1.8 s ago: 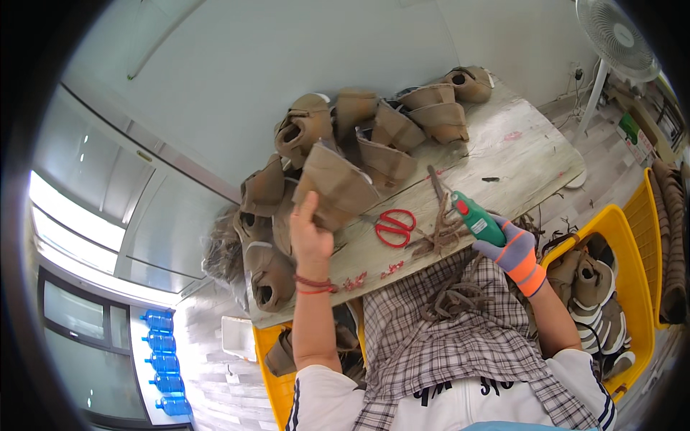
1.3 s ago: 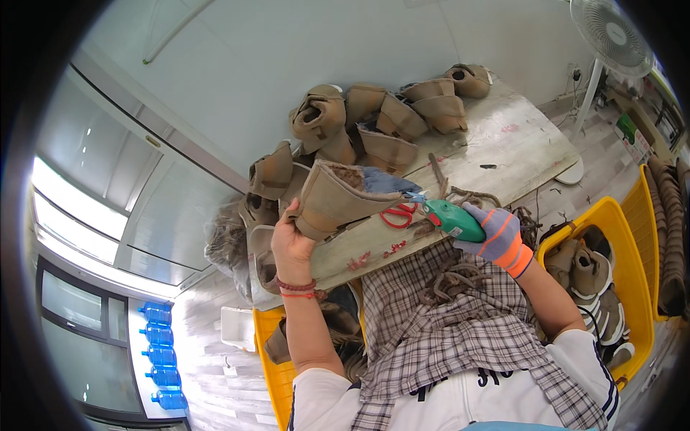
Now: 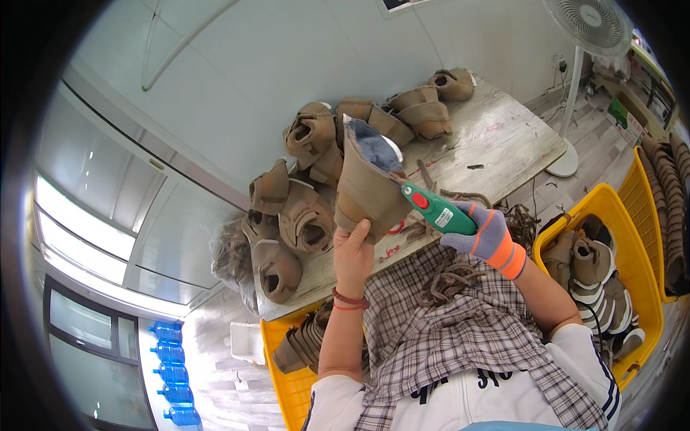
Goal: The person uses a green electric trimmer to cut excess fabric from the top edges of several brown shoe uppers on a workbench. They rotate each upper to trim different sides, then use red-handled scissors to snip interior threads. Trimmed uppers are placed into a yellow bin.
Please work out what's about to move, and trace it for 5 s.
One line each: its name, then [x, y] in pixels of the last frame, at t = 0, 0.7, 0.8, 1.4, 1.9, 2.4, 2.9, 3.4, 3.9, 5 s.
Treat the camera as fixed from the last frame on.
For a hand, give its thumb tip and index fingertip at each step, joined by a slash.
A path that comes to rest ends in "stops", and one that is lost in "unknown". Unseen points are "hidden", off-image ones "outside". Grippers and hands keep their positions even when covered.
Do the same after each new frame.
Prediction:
green electric trimmer: [440, 212] [446, 197] [446, 196] [468, 185] [494, 187] [478, 196] [461, 214] [456, 226] [455, 213] [472, 186]
brown shoe upper: [369, 185] [381, 182] [382, 184] [327, 179] [297, 155] [310, 170] stops
brown shoe upper: [376, 161] [376, 161] [376, 161] [376, 161] [376, 161] [365, 164] [358, 198] [379, 202] [387, 180] [412, 180]
left hand: [365, 223]/[361, 197] [401, 245]/[404, 227] [403, 245]/[405, 228] [346, 223]/[331, 212] [307, 171]/[305, 174] [349, 166]/[349, 161] [320, 196]/[332, 190] [343, 197]/[357, 190] [368, 203]/[370, 182] [421, 246]/[429, 232]
right hand: [443, 242]/[448, 207] [448, 217]/[450, 206] [447, 216]/[450, 207] [467, 201]/[471, 193] [490, 200]/[495, 196] [476, 217]/[489, 196] [465, 237]/[475, 201] [460, 250]/[467, 212] [455, 239]/[462, 209] [470, 201]/[472, 196]

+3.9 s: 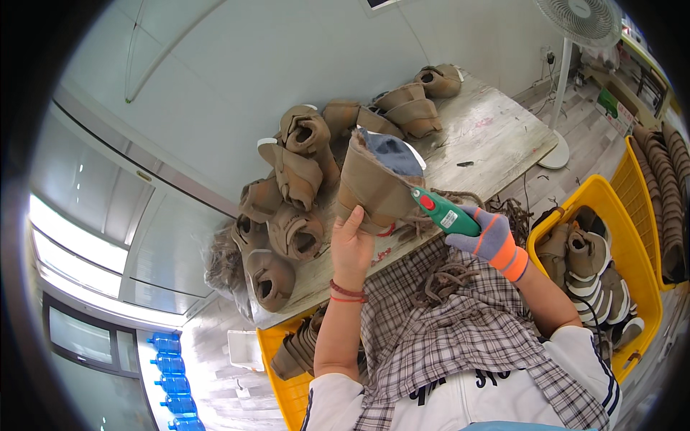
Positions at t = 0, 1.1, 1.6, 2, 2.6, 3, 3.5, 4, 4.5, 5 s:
green electric trimmer: [446, 214] [463, 186] [493, 180] [495, 181] [458, 207] [459, 222] [458, 230] [453, 219] [451, 208] [457, 196]
brown shoe upper: [375, 183] [402, 180] [289, 102] [265, 133] hidden hidden hidden hidden hidden hidden
brown shoe upper: [377, 123] [377, 123] [377, 123] [377, 123] [357, 175] [357, 198] [371, 202] [378, 185] [385, 177] [392, 178]
left hand: [357, 209]/[357, 186] [413, 248]/[420, 234] [296, 146]/[281, 135] [350, 135]/[348, 139] [326, 173]/[337, 166] [323, 193]/[337, 188] [334, 197]/[346, 191] [350, 200]/[356, 183] [390, 216]/[388, 196] [413, 234]/[414, 220]
right hand: [448, 241]/[454, 210] [462, 202]/[463, 196] [492, 196]/[493, 195] [495, 195]/[498, 194] [459, 230]/[469, 195] [464, 244]/[472, 207] [462, 252]/[470, 214] [455, 249]/[464, 208] [452, 236]/[461, 202] [459, 217]/[460, 204]

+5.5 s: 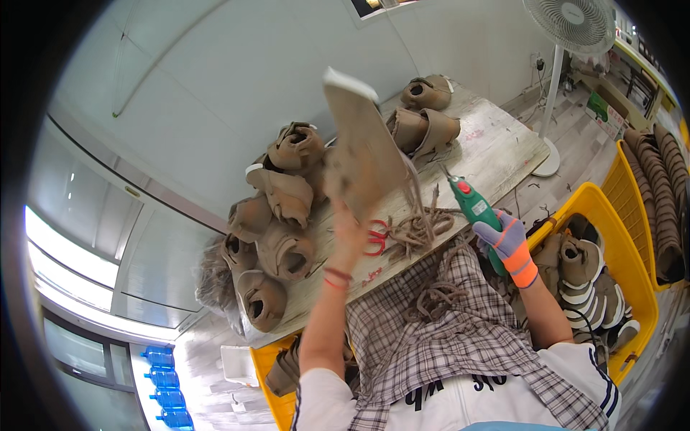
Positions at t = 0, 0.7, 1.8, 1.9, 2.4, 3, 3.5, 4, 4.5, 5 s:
green electric trimmer: [477, 208] [497, 204] [477, 226] [474, 227] [452, 235] [449, 248] [442, 248] [435, 240] [437, 228] [458, 234]
brown shoe upper: [363, 151] [367, 128] stops
brown shoe upper: [406, 129] [406, 133] [371, 192] [362, 196] [345, 220] [357, 229] [356, 228] [356, 217] [367, 210] [376, 214]
left hand: [372, 209]/[358, 186] [403, 156]/[397, 152] [341, 211]/[340, 210] [334, 204]/[334, 199] [306, 217]/[312, 208] [318, 227]/[328, 218] [330, 239]/[335, 219] [361, 252]/[362, 239] [387, 257]/[388, 245] [395, 259]/[393, 244]
right hand: [475, 226]/[477, 219] [495, 216]/[497, 215] [474, 244]/[479, 228] [473, 247]/[481, 225] [455, 260]/[465, 220] [452, 273]/[462, 233] [446, 273]/[456, 232] [435, 270]/[444, 230] [439, 258]/[447, 223] [458, 259]/[466, 231]

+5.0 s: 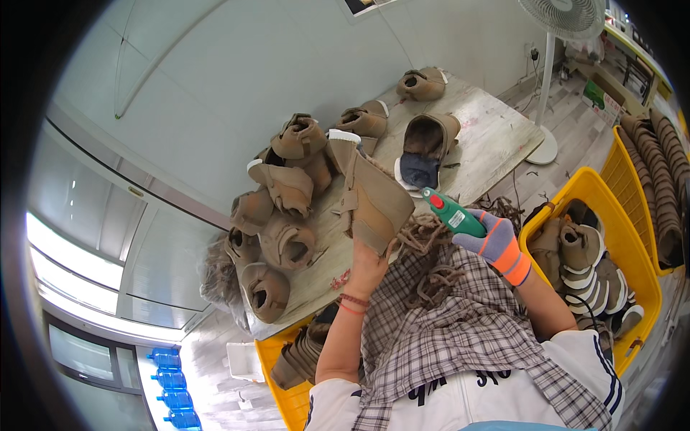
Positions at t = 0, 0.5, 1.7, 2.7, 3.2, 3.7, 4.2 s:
green electric trimmer: [454, 215] [451, 213] [496, 192] [514, 191] [499, 201] [472, 213] [458, 227]
brown shoe upper: [373, 199] [384, 194] [308, 69] [340, 107] stops
brown shoe upper: [428, 144] [428, 144] [428, 144] [429, 162] [406, 197] [368, 188] [361, 202]
left hand: [394, 242]/[391, 227] [395, 252]/[405, 234] [311, 109]/[316, 98] [391, 174]/[402, 171] [371, 204]/[373, 201] [328, 188]/[341, 180] [319, 201]/[331, 194]
right hand: [454, 239]/[462, 213] [452, 235]/[457, 217] [492, 206]/[496, 201] [510, 205]/[513, 201] [496, 215]/[500, 209] [474, 236]/[485, 201] [462, 249]/[472, 213]

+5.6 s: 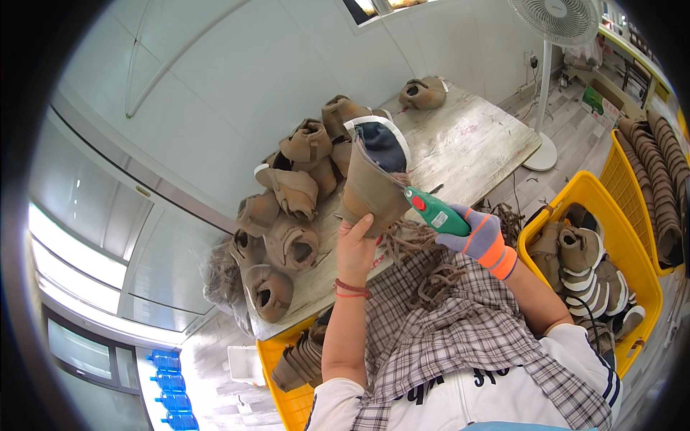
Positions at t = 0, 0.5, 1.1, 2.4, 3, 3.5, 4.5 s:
green electric trimmer: [438, 214] [444, 201] [455, 186] [500, 173] [510, 173] [470, 167] [451, 137]
brown shoe upper: [374, 181] [376, 170] [399, 182] [302, 100] stops
brown shoe upper: [424, 94] [424, 94] [424, 94] [424, 94] [424, 94] [392, 119] [327, 252]
left hand: [368, 217]/[365, 196] [396, 227]/[395, 217] [411, 244]/[413, 229] [323, 140]/[295, 132] [421, 110]/[414, 89] [379, 120]/[381, 120] [296, 271]/[303, 262]
right hand: [438, 240]/[448, 205] [443, 225]/[451, 202] [458, 203]/[459, 200] [499, 186]/[498, 188] [509, 183]/[510, 185] [467, 178]/[483, 171] [450, 165]/[457, 145]

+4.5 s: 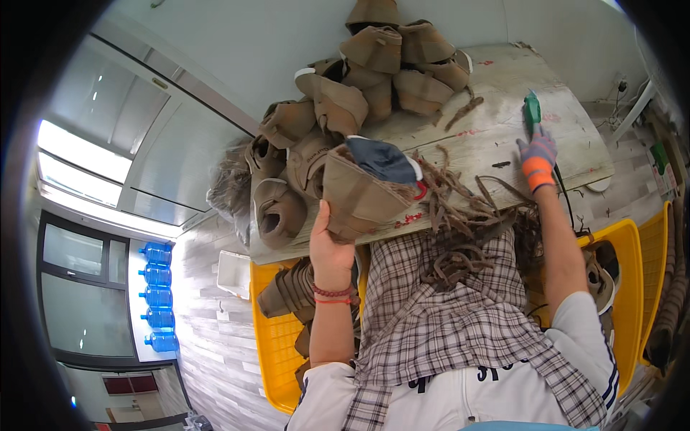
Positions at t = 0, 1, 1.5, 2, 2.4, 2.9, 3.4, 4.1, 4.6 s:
green electric trimmer: [532, 115] [506, 169] [477, 211] [471, 216] [467, 209] [459, 198] [466, 182] [530, 137] [534, 138]
brown shoe upper: [364, 192] [363, 192] [358, 197] [370, 194] [375, 171] [378, 161] [381, 146] [379, 178] [513, 248]
left hand: [322, 205]/[332, 194] [314, 196]/[328, 181] [311, 204]/[322, 189] [325, 196]/[340, 180] [336, 198]/[345, 173] [366, 207]/[365, 181] [406, 210]/[405, 195] [386, 220]/[385, 218] [474, 262]/[480, 251]
right hand: [520, 143]/[534, 126] [510, 194]/[518, 171] [490, 236]/[502, 197] [481, 242]/[493, 202] [474, 241]/[485, 203] [462, 230]/[474, 192] [468, 217]/[480, 186] [526, 150]/[542, 147] [539, 155]/[550, 139]

